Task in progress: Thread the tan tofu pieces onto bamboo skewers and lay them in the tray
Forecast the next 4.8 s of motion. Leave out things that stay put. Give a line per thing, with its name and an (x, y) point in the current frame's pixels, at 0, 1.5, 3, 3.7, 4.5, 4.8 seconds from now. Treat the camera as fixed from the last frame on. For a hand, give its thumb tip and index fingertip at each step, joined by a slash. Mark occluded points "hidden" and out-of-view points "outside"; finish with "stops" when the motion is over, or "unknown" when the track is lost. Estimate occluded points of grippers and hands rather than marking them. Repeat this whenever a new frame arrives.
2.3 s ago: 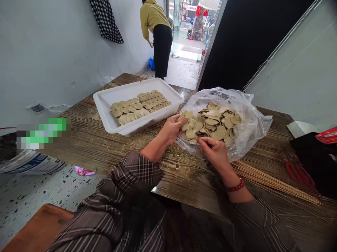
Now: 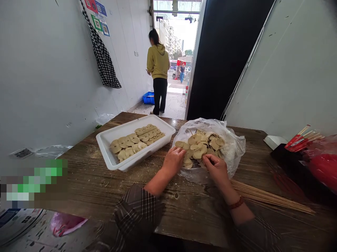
bamboo skewer with tofu slices: (199, 150) (198, 149) (193, 153) (188, 158) stops
tan tofu slice: (195, 140) (194, 141) (189, 144) (183, 150) stops
tan tofu slice: (182, 146) (181, 146) (177, 143) (172, 139) stops
left hand: (184, 155)/(186, 154) (185, 155)/(186, 155) (176, 142)/(174, 140) (169, 139)/(166, 139) stops
right hand: (203, 156)/(201, 161) (203, 158)/(201, 161) (200, 162)/(198, 165) (197, 167)/(195, 169) stops

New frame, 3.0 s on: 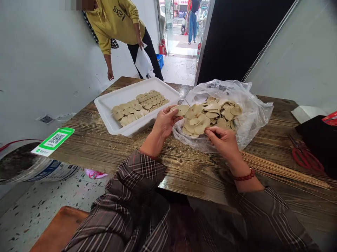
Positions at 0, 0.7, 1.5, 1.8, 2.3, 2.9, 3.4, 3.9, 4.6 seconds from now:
bamboo skewer with tofu slices: (199, 121) (193, 127) stops
tan tofu slice: (195, 111) (187, 118) stops
tan tofu slice: (181, 110) (174, 104) (176, 106) (175, 106) (173, 106) (175, 106) (174, 106) (179, 106) (177, 107)
left hand: (180, 109)/(178, 107) (171, 104)/(167, 104) (173, 106)/(171, 106) (172, 106)/(170, 106) (171, 106)/(169, 105) (172, 106)/(170, 105) (171, 106)/(169, 105) (175, 108)/(173, 107) (175, 107)/(171, 107)
right hand: (206, 132)/(204, 135) (202, 137)/(199, 138) stops

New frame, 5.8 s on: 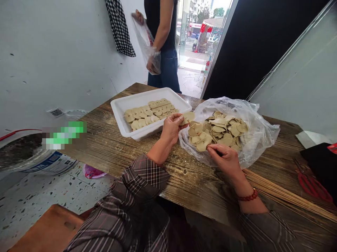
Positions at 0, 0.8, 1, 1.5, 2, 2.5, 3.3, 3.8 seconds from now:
bamboo skewer with tofu slices: (200, 138) (200, 137) (201, 137) (201, 137) (202, 135) (202, 134) (200, 135) (196, 132)
tan tofu slice: (188, 117) (190, 117) (191, 117) (195, 121) (193, 122) (195, 121) (193, 123) (189, 120)
left hand: (186, 117)/(182, 116) (188, 119)/(185, 117) (189, 119)/(186, 118) (195, 121)/(190, 121) (196, 124)/(192, 124) (198, 123)/(196, 123) (201, 125)/(199, 123) (194, 121)/(192, 118)

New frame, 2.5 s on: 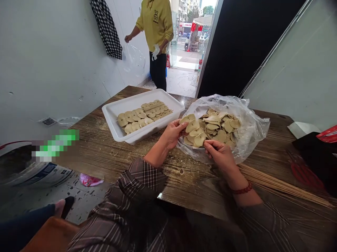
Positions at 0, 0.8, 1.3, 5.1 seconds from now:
bamboo skewer with tofu slices: (195, 133) (194, 134) (190, 132) (136, 118)
right hand: (204, 143)/(200, 145) (202, 145)/(199, 146) (200, 146)/(197, 145) (147, 117)/(146, 118)

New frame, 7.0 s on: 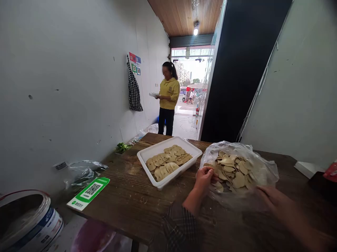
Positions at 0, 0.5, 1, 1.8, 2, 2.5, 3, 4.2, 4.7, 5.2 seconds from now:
thin bamboo skewer: hidden hidden hidden (311, 231) (307, 230) (221, 196) (208, 192) (252, 204) (252, 206) (258, 181)
left hand: (216, 169)/(214, 171) (220, 171)/(218, 171) (245, 195)/(247, 193) (279, 220)/(272, 217) (270, 212)/(267, 215) (204, 182)/(203, 188) (196, 183)/(195, 189) (214, 178)/(214, 176) (214, 178)/(215, 182) (225, 166)/(225, 164)
right hand: (259, 193)/(253, 190) (270, 221)/(266, 208) (273, 221)/(265, 220) (277, 217)/(270, 211) (277, 220)/(272, 212) (286, 218)/(281, 212) (285, 216)/(279, 200) (235, 179)/(228, 181) (236, 181)/(229, 182) (256, 172)/(247, 171)

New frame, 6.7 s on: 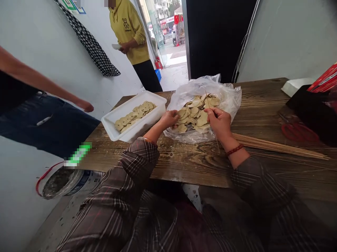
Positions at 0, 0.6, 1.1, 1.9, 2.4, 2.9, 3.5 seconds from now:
thin bamboo skewer: (212, 120) (211, 123) (201, 133) (195, 132) stops
tan tofu slice: (179, 115) (170, 110) (173, 117) (173, 114) (174, 115) stops
left hand: (179, 117)/(179, 119) (172, 110)/(172, 114) (175, 120)/(174, 115) (174, 116)/(173, 115) (174, 117)/(173, 116) (175, 117)/(174, 116) (179, 118)/(177, 117)
right hand: (208, 110)/(203, 111) (206, 111)/(201, 113) (188, 125)/(185, 128) (188, 129)/(183, 129) stops

